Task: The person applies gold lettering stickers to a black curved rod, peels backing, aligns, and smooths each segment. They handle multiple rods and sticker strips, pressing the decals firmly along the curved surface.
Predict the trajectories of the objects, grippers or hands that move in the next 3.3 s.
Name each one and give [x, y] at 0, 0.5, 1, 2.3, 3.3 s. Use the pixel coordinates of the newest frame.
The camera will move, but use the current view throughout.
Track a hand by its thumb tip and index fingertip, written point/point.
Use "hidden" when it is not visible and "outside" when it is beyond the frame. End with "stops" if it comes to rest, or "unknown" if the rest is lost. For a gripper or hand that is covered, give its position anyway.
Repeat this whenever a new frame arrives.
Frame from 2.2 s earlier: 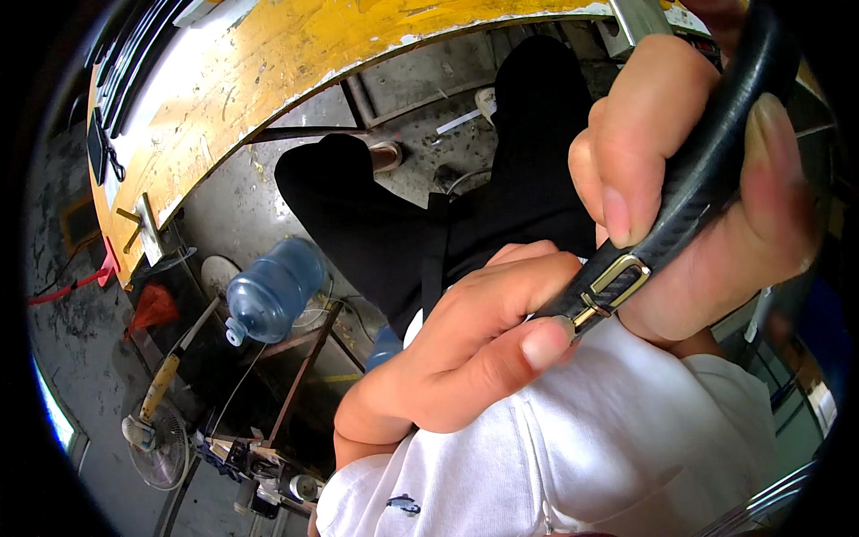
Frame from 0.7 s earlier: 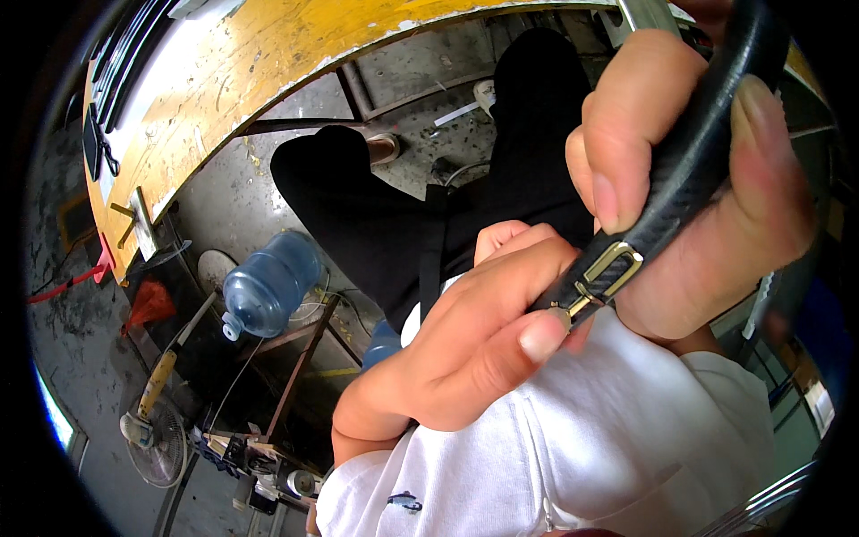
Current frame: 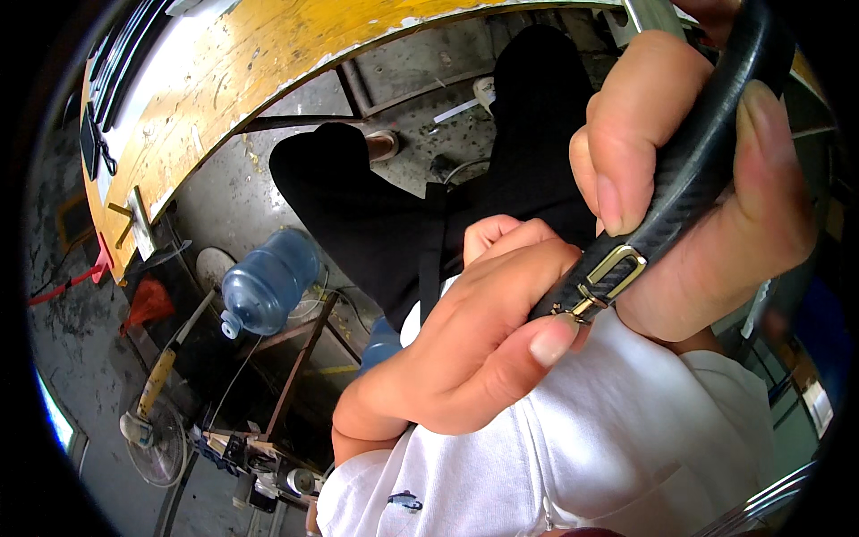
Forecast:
black curved rod with gold lettering: [682, 191] [684, 196] [681, 209] [673, 205] [673, 212]
left hand: [564, 336]/[580, 329] [558, 337]/[589, 316] [555, 340]/[596, 311] [553, 345]/[599, 299] [537, 344]/[594, 314]

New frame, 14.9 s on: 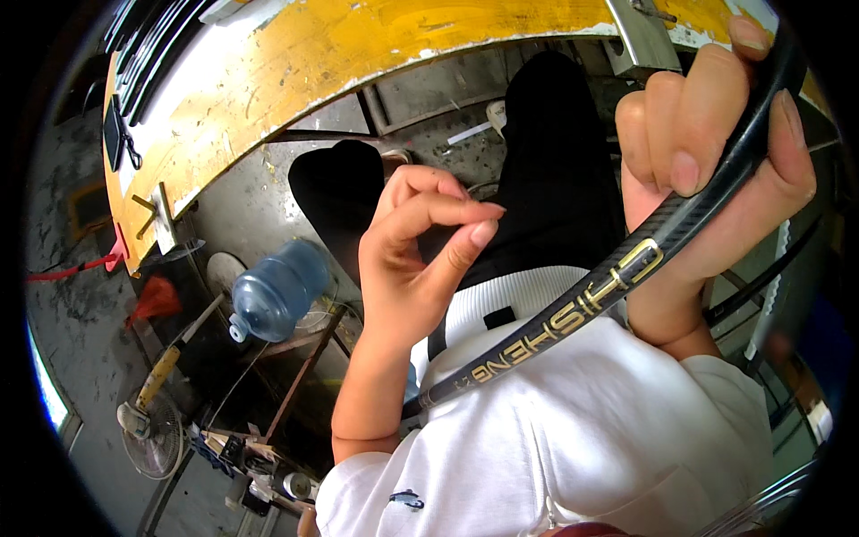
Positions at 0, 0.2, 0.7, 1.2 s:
black curved rod with gold lettering: [678, 222] [695, 191] [708, 162] [744, 122]
left hand: [496, 229]/[490, 218] [500, 308]/[465, 301] unknown

